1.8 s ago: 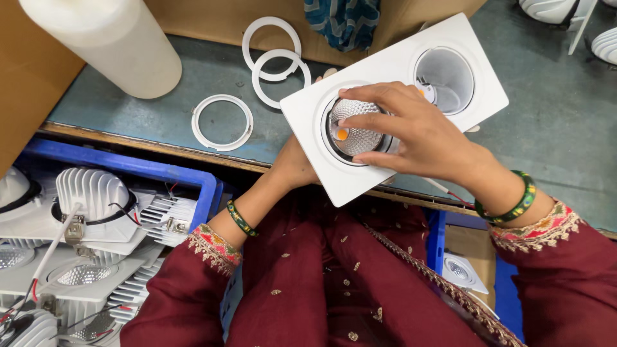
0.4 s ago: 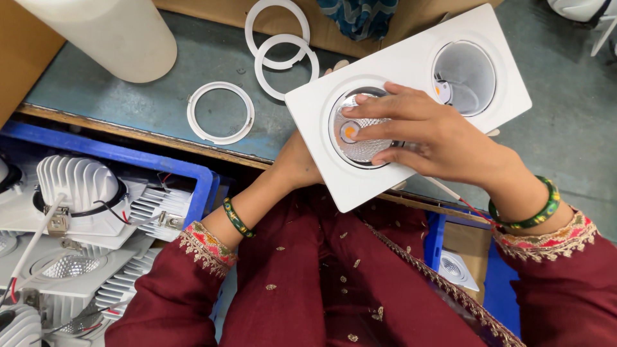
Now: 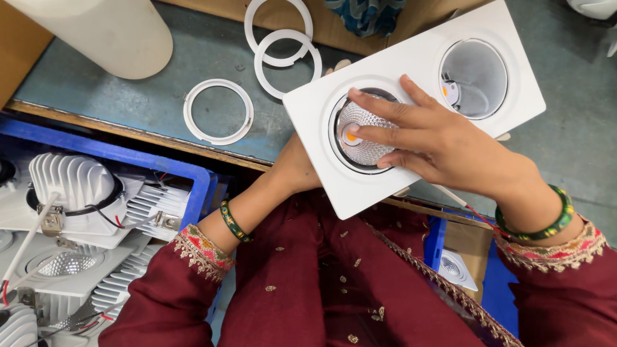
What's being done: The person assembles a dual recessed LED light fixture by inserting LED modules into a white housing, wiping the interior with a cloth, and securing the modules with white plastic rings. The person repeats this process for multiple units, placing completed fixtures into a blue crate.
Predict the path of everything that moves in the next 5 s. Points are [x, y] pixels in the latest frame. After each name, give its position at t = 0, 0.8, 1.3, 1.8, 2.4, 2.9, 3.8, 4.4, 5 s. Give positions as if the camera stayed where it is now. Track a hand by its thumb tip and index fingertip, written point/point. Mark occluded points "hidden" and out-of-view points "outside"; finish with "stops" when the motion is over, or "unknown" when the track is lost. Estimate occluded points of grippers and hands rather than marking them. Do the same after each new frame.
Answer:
white dual light housing: [415, 108] [394, 116] [396, 119] [402, 118] [397, 116] [405, 113] [391, 117] [386, 125] [386, 124]
silver reflector cup: [366, 131] [361, 124] [365, 131] [362, 137] [367, 138] [362, 130] [346, 137] [337, 148] [341, 147]
silver reflector cup: hidden hidden hidden outside outside [523, 58] [488, 80] stops
left hand: [357, 168]/[352, 118] [345, 166]/[341, 122] [344, 173]/[344, 131] [343, 176]/[343, 118] [345, 178]/[347, 135] [352, 165]/[348, 125] [342, 171]/[336, 125] [350, 164]/[346, 119] [351, 162]/[345, 119]
right hand: [382, 169]/[352, 137] [379, 37]/[362, 8] outside outside outside [497, 104]/[537, 1] [484, 120]/[485, 85] [488, 122]/[485, 88] [486, 121]/[478, 103]

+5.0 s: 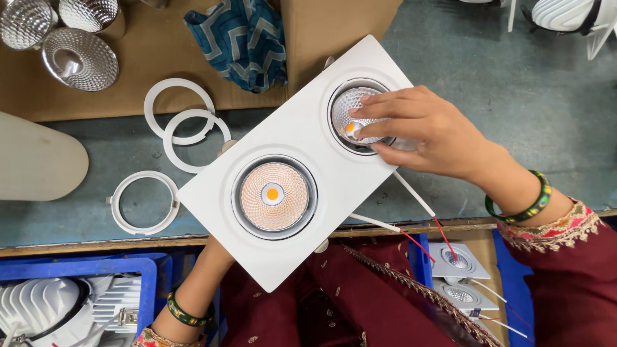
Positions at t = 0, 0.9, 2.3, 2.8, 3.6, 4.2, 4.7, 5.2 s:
white dual light housing: [310, 162] [312, 164] [313, 147] [314, 145] [303, 150] [274, 165] [299, 155] [299, 153]
silver reflector cup: [274, 196] [274, 198] [288, 180] [295, 182] [283, 177] [251, 183] [274, 181] [279, 179]
silver reflector cup: [360, 116] [360, 117] [333, 113] [325, 105] [311, 101] [320, 109] [327, 115] [326, 113]
white plastic ring: [145, 202] [145, 202] [145, 202] [136, 204] [135, 177] [148, 181] [257, 194] [249, 201]
left hand: [287, 208]/[271, 168] [287, 205]/[271, 168] [276, 210]/[264, 174] [282, 208]/[262, 163] [279, 208]/[252, 159] [261, 219]/[229, 163] [281, 215]/[258, 176] [281, 219]/[258, 174]
right hand: [378, 147]/[359, 137] [383, 145]/[364, 129] [175, 218]/[135, 206] [167, 217]/[156, 212] [153, 210]/[100, 160] [164, 243]/[114, 143] [264, 230]/[242, 163] [257, 242]/[225, 182]

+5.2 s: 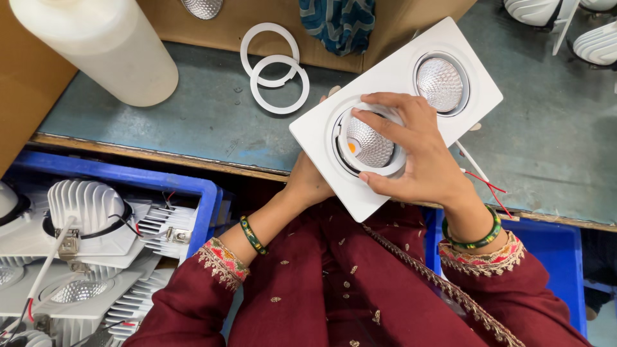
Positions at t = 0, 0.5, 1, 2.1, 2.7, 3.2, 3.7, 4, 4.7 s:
silver reflector cup: [440, 84] [437, 83] [440, 81] hidden [432, 83] [437, 82] [420, 70] [420, 74] [426, 68]
white plastic ring: [370, 141] [364, 140] [370, 140] [364, 140] [365, 142] [361, 148] stops
white plastic ring: [280, 84] [280, 84] [280, 84] [280, 84] [280, 84] [280, 84] [266, 80] [252, 83] [247, 68]
white plastic ring: [270, 55] [270, 55] [270, 55] [270, 55] [270, 55] [270, 55] [270, 55] [230, 107] [235, 111]
left hand: [361, 178]/[349, 131] [360, 179]/[350, 138] [360, 176]/[350, 142] [351, 173]/[345, 152] [354, 175]/[339, 131] [353, 183]/[335, 125] [351, 178]/[332, 133] [352, 178]/[331, 129] [351, 179]/[336, 137]
right hand: [365, 181]/[356, 117] [360, 178]/[346, 117] [382, 156]/[377, 72] [346, 115]/[380, 64] [350, 116]/[419, 10] [300, 84]/[302, 39] [275, 111]/[275, 102] [284, 93]/[281, 94] [234, 104]/[245, 48]

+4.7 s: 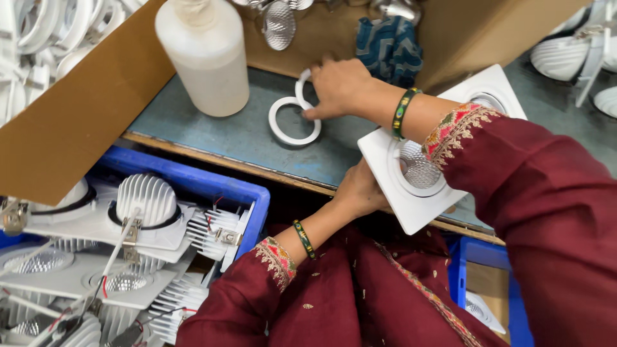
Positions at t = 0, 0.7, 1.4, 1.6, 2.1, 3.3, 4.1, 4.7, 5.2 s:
white dual light housing: [445, 148] [449, 150] [459, 155] [460, 156] [460, 155] [463, 152] [463, 153] [444, 148] [470, 159]
silver reflector cup: [420, 165] [420, 167] [431, 175] [432, 176] [432, 175] [434, 175] [434, 174] [410, 171] [436, 178]
silver reflector cup: [485, 105] [500, 122] [512, 123] [512, 124] [511, 123] [510, 123] [505, 120] [490, 124] [515, 136]
white plastic ring: [420, 166] [420, 167] [432, 175] [433, 176] [433, 176] [434, 175] [435, 174] [410, 171] [436, 178]
white plastic ring: [316, 90] [515, 126] [495, 129] [497, 130] [493, 129] [503, 126] [497, 124] [483, 123] [502, 133]
left hand: [403, 196]/[391, 157] [415, 194]/[401, 146] [432, 198]/[419, 144] [432, 199]/[420, 147] [432, 198]/[421, 146] [434, 196]/[418, 143] [437, 192]/[417, 142] [403, 198]/[398, 178] [422, 208]/[420, 165]
right hand: [305, 119]/[319, 73] [515, 135]/[534, 100] [485, 140]/[514, 98] [489, 144]/[508, 100] [483, 144]/[506, 100] [530, 72]/[544, 58] [487, 101]/[513, 76] [545, 182]/[525, 207] [497, 178]/[472, 182]

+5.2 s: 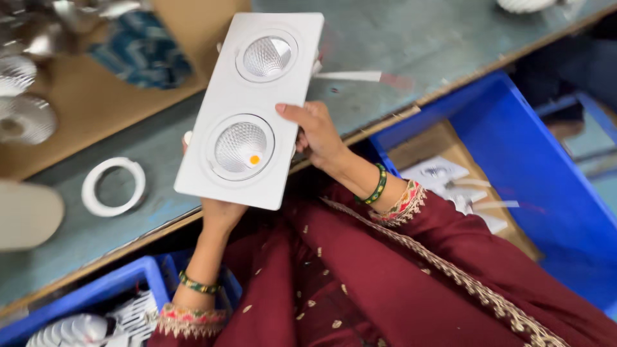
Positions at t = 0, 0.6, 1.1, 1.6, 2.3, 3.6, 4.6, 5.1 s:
white dual light housing: [253, 108] [550, 158] [430, 150] [422, 156] [415, 155] hidden [416, 149] [416, 149]
silver reflector cup: [240, 147] [500, 152] [410, 159] hidden hidden hidden hidden hidden
silver reflector cup: [266, 57] [584, 149] [446, 139] hidden hidden hidden hidden hidden
white plastic ring: [240, 147] [500, 152] [410, 159] hidden hidden hidden hidden hidden
white plastic ring: [266, 57] [584, 149] [446, 139] hidden hidden hidden hidden hidden
white dual light housing: [530, 4] [530, 4] [530, 4] [530, 4] [530, 4] [530, 4] [530, 4] outside
left hand: [256, 178]/[222, 146] [223, 179]/[212, 161] [234, 187]/[225, 176] [247, 186]/[237, 182] [276, 191]/[265, 182] [225, 199]/[206, 196] [248, 207]/[228, 205] [248, 208]/[219, 205]
right hand: [282, 108]/[277, 122] [548, 158]/[544, 165] [437, 149]/[432, 153] [414, 153]/[410, 158] [388, 153]/[378, 150] [328, 134]/[344, 143] [335, 130]/[351, 137] outside

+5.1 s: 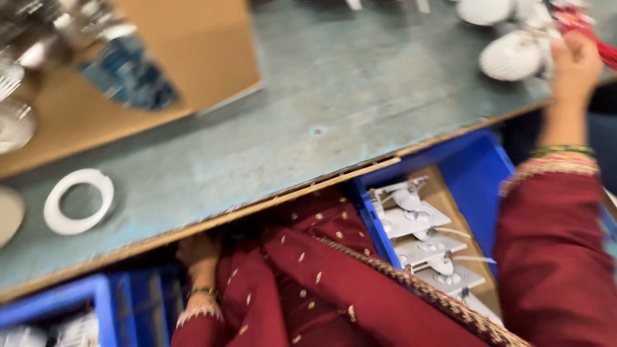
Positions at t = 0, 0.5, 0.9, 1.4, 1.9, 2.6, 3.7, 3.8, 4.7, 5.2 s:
white dual light housing: [525, 53] [420, 96] [322, 136] [263, 158] [280, 142] [287, 138] [284, 146] stops
blue patterned cloth: [128, 74] [128, 74] [128, 74] [128, 74] [128, 74] [140, 65] [171, 217] [141, 217] [171, 235] [196, 236]
translucent plastic bottle: [9, 214] [9, 214] [9, 214] [9, 214] [9, 214] [9, 214] [9, 214] [9, 214] outside [5, 185]
left hand: [223, 229]/[194, 221] [220, 233]/[201, 221] [225, 236]/[204, 226] [226, 231]/[206, 215] [219, 221]/[200, 213] [99, 47]/[60, 52] outside outside outside [11, 241]/outside

